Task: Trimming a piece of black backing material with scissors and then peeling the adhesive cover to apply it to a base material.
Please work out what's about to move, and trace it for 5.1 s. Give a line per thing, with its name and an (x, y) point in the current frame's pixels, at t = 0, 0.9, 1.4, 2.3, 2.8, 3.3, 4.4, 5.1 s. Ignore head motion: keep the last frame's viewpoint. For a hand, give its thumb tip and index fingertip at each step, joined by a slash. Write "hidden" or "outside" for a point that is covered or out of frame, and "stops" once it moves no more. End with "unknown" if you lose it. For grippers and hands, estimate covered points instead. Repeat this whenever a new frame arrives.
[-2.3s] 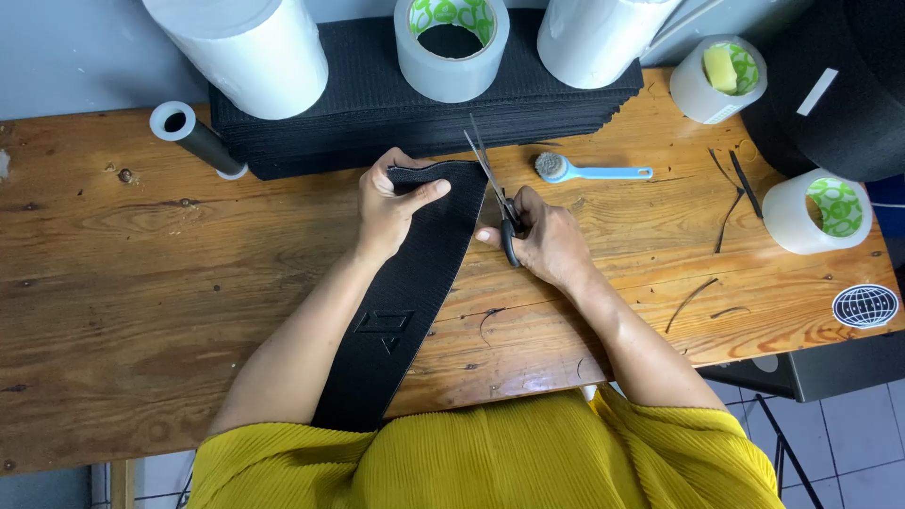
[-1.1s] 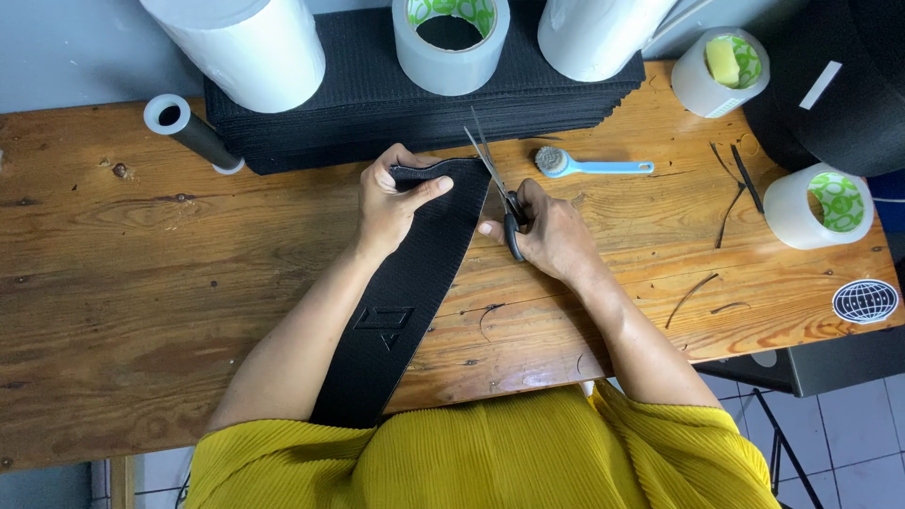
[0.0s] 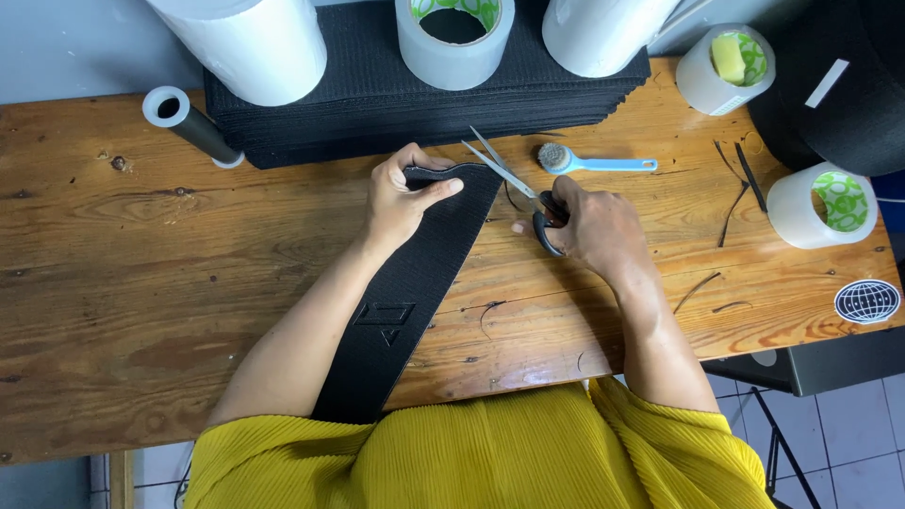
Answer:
long black layered strip: (392, 311) (391, 311) (399, 315) (340, 286) (324, 253) (317, 248) stops
black-handled scissors: (529, 194) (582, 165) (524, 175) (530, 172) (526, 174) (533, 200) (523, 209) (525, 207)
left hand: (464, 184)/(443, 173) (465, 184)/(441, 177) (482, 202)/(463, 189) (482, 174)/(481, 170) (490, 189)/(489, 177) (490, 193)/(486, 184) stops
right hand: (541, 231)/(559, 215) (539, 187)/(568, 161) (492, 195)/(518, 167) (505, 196)/(525, 180) (497, 208)/(512, 190) (529, 238)/(548, 212) (539, 241)/(546, 215) (542, 242)/(552, 211)

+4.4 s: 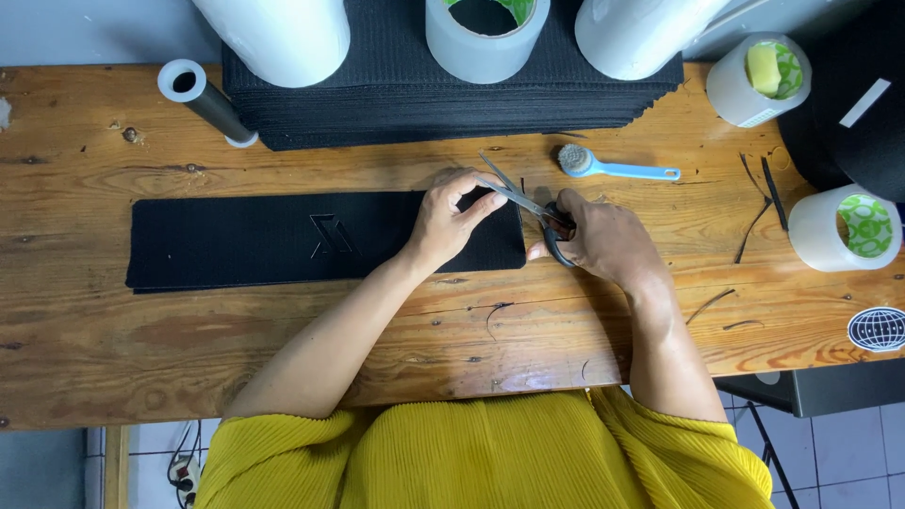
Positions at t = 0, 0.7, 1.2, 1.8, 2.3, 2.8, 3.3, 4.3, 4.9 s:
left hand: (504, 193)/(505, 185) (504, 196)/(504, 191) (504, 196)/(503, 191) (507, 201)/(503, 197) (508, 198)/(505, 198) (508, 204)/(505, 202) (511, 206)/(505, 199) (512, 210)/(507, 203) (514, 211)/(499, 207)
right hand: (554, 247)/(563, 220) (557, 248)/(569, 217) (561, 240)/(575, 218) (564, 239)/(577, 218) (562, 241)/(580, 218) (555, 239)/(580, 217) (558, 237)/(587, 215) (566, 238)/(580, 219) (569, 242)/(575, 225)

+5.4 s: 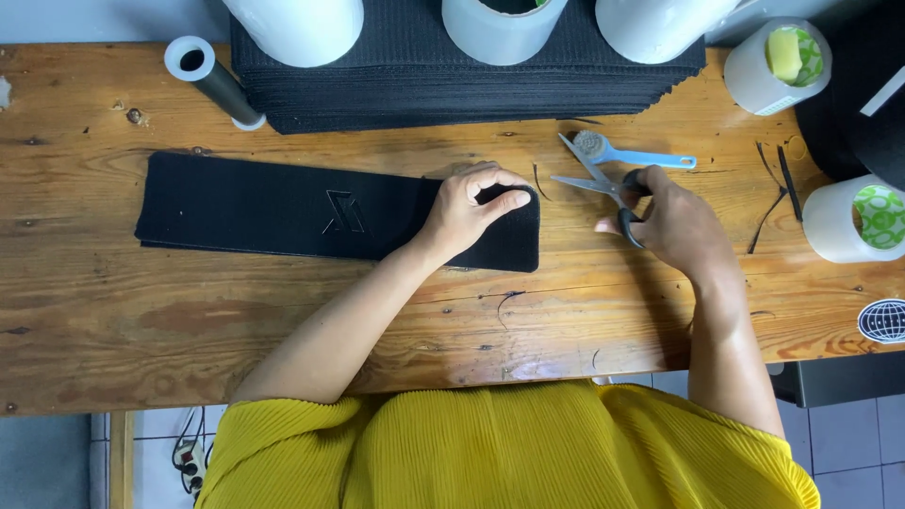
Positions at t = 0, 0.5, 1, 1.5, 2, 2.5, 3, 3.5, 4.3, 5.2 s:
long black layered strip: (339, 213) (342, 214) (340, 215) (334, 226) (334, 234) (328, 243) (321, 245) (321, 246) (336, 246) (492, 163)
black-handled scissors: (609, 188) (634, 184) (634, 176) (634, 176) (634, 176) (634, 176) (622, 170) (643, 177) stops
small blue-handled brush: (629, 156) (642, 147) (646, 139) (646, 139) (646, 139) (646, 139) (646, 139) (645, 140) (650, 147) (650, 147)
left hand: (533, 195)/(530, 186) (527, 194)/(531, 190) (528, 189)/(529, 180) (519, 176)/(519, 169) (514, 164)/(513, 156) (501, 158)/(489, 159) (492, 146)/(476, 148) (487, 156)/(471, 148) (518, 183)/(499, 174) (486, 140)/(428, 173)
right hand: (608, 226)/(628, 200) (658, 208)/(679, 201) (542, 215)/(533, 209) (554, 197)/(533, 193) (519, 196)/(520, 203) (513, 188)/(511, 190) (637, 192)/(642, 169) (657, 211)/(676, 180) (515, 206)/(515, 212) (705, 173)/(686, 108)

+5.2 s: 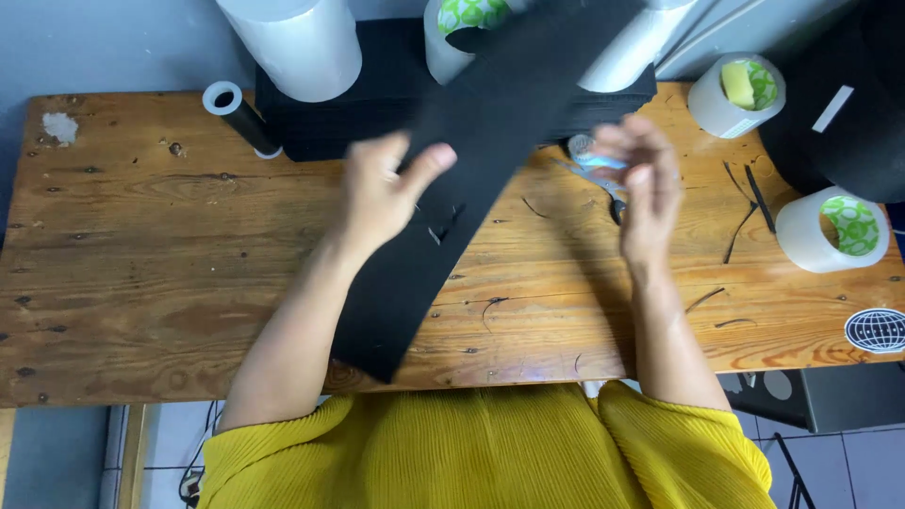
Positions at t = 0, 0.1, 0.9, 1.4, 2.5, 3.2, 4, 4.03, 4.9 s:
long black layered strip: (464, 170) (418, 144) (269, 201) (279, 224) (322, 267) (331, 257) stops
left hand: (457, 149)/(410, 180) (410, 101)/(380, 151) (217, 220)/(242, 208) (233, 246)/(251, 231) (390, 242)/(407, 227) (486, 197)/(489, 184) (483, 199)/(490, 201) (483, 199)/(490, 201) (482, 195)/(487, 185)
right hand: (642, 170)/(629, 121) (577, 208)/(560, 142) (500, 218)/(495, 218) (490, 222)/(486, 227) (502, 226)/(506, 237) (500, 221)/(508, 234) (516, 218)/(499, 215) (516, 218)/(499, 215) (507, 215)/(509, 235)

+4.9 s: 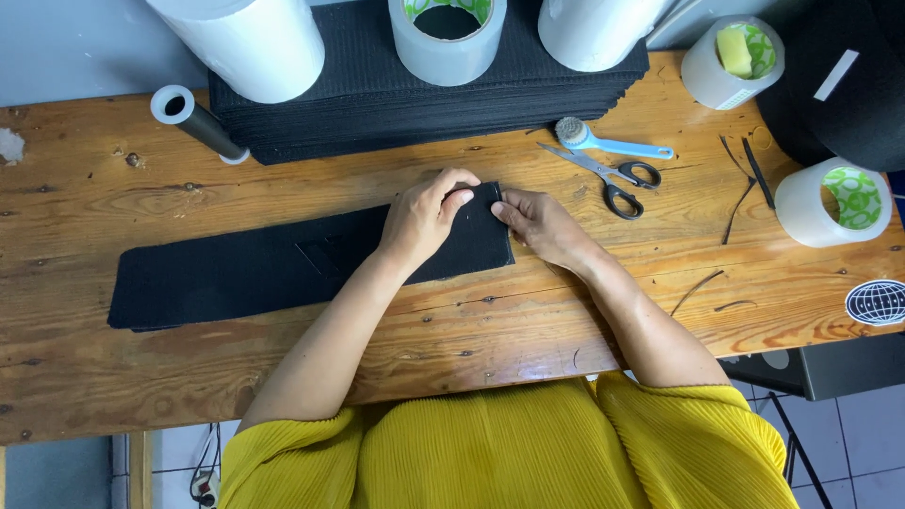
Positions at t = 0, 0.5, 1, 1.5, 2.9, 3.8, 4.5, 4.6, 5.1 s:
long black layered strip: (314, 262) (307, 265) (306, 272) (305, 273) (304, 276) (322, 320) stops
left hand: (470, 190)/(474, 179) (468, 193)/(455, 177) (461, 190)/(451, 179) (462, 189)/(454, 179) (458, 185)/(449, 174) (465, 207)/(459, 185) (469, 236)/(465, 202) stops
right hand: (498, 208)/(501, 228) (485, 236)/(493, 253) (491, 241)/(494, 253) (495, 237)/(494, 240) (492, 240)/(505, 247) (502, 258)/(509, 259) (510, 238)/(503, 250) (512, 237)/(508, 253) (495, 251)/(508, 259)

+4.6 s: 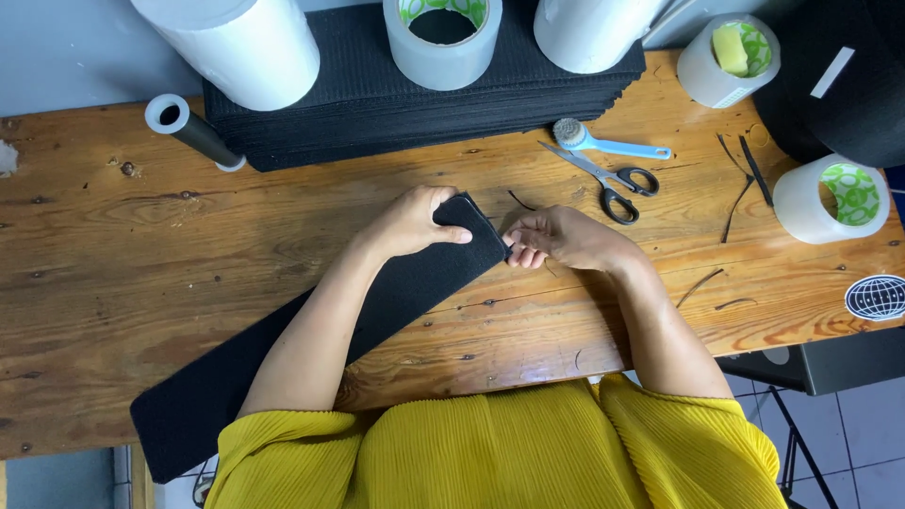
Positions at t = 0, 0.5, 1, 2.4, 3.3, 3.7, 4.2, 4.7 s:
long black layered strip: (325, 332) (323, 334) (324, 333) (323, 335) (323, 329) (319, 331) (315, 331) (304, 331)
black-handled scissors: (602, 175) (602, 175) (602, 175) (602, 175) (612, 179) (581, 191) (552, 263) (520, 228)
left hand: (470, 239)/(463, 202) (472, 239)/(463, 202) (472, 242)/(463, 204) (474, 234)/(448, 234) (467, 233)/(446, 203) (464, 230)/(447, 196) (452, 228)/(436, 215) (453, 219)/(420, 216)
right hand: (510, 239)/(507, 255) (494, 254)/(506, 261) (473, 203)/(479, 201) (476, 223)/(482, 217) (623, 207)/(642, 179) (602, 222)/(611, 208) (543, 303)/(550, 281) (521, 257)/(519, 247)

